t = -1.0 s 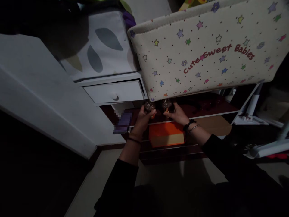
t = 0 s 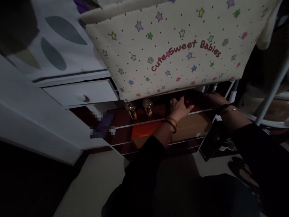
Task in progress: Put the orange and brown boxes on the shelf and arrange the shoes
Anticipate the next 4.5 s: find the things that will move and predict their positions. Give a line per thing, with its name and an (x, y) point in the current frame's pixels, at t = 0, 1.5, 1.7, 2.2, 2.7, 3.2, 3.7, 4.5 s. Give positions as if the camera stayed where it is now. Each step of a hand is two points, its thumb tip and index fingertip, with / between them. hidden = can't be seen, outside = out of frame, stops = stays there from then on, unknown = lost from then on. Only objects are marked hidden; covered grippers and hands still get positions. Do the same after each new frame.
dark red shoe: (188, 101) hidden hidden (166, 103) (167, 102) (167, 104) stops
dark red shoe: (204, 99) (181, 100) (180, 101) (180, 102) (181, 101) (179, 102) stops
right hand: (198, 95)/(201, 95) (174, 104)/(178, 92) (174, 106)/(178, 93) (175, 108)/(178, 95) (176, 108)/(178, 94) (183, 107)/(189, 96) (142, 115)/(149, 101) (160, 131)/(162, 117)

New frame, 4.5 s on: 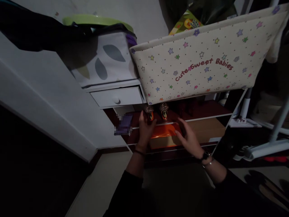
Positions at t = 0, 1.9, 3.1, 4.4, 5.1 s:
left hand: (156, 119)/(143, 110) (177, 174)/(177, 164) (179, 166)/(174, 175) (137, 144)/(141, 151) (137, 146)/(142, 150)
right hand: (175, 132)/(177, 120) (178, 168)/(177, 161) (197, 162)/(192, 167) (207, 111)/(211, 101) (182, 117)/(176, 107)

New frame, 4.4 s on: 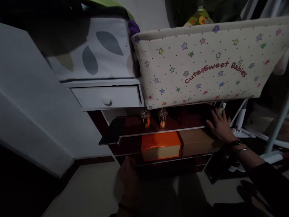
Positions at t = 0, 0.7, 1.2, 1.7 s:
right hand: (207, 120)/(211, 109) (183, 125)/(177, 114) (178, 123)/(173, 115) (155, 141)/(145, 135)

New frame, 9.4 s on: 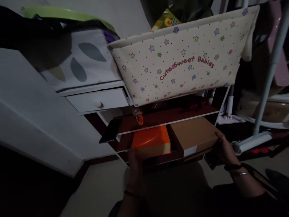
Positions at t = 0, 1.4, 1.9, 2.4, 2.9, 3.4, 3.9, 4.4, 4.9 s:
brown UGG shoe box: (194, 136) (196, 131) stops
right hand: (216, 133)/(212, 134) (218, 123)/(217, 126) (218, 142)/(217, 141) (181, 168)/(188, 173) (231, 158)/(220, 182) (233, 158)/(221, 182) (227, 145)/(211, 139) (204, 146)/(214, 130) (197, 147)/(189, 141)

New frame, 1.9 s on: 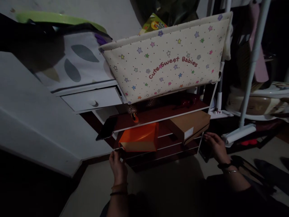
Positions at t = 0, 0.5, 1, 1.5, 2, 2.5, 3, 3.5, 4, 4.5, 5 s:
brown UGG shoe box: (189, 127) (189, 127) (189, 127) (189, 127) (189, 127) (189, 126) (189, 127) (190, 133) (195, 145) (203, 167) (216, 164)
right hand: (208, 135)/(207, 134) (173, 159)/(180, 165) (212, 146)/(204, 167) (213, 146)/(204, 168) (211, 136)/(199, 132) (195, 139)/(203, 124) (189, 141)/(181, 136) (193, 152)/(182, 151) (205, 174)/(193, 178) (217, 206)/outside (235, 215)/(277, 191)

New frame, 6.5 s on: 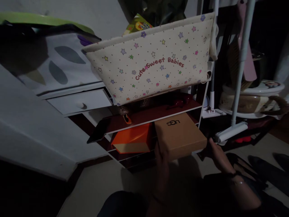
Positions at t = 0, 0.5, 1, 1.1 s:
brown UGG shoe box: (180, 136) (177, 134) (178, 127) (178, 126)
left hand: (163, 149)/(157, 142) (162, 145)/(157, 140) (164, 133)/(159, 130) (165, 131)/(160, 128)

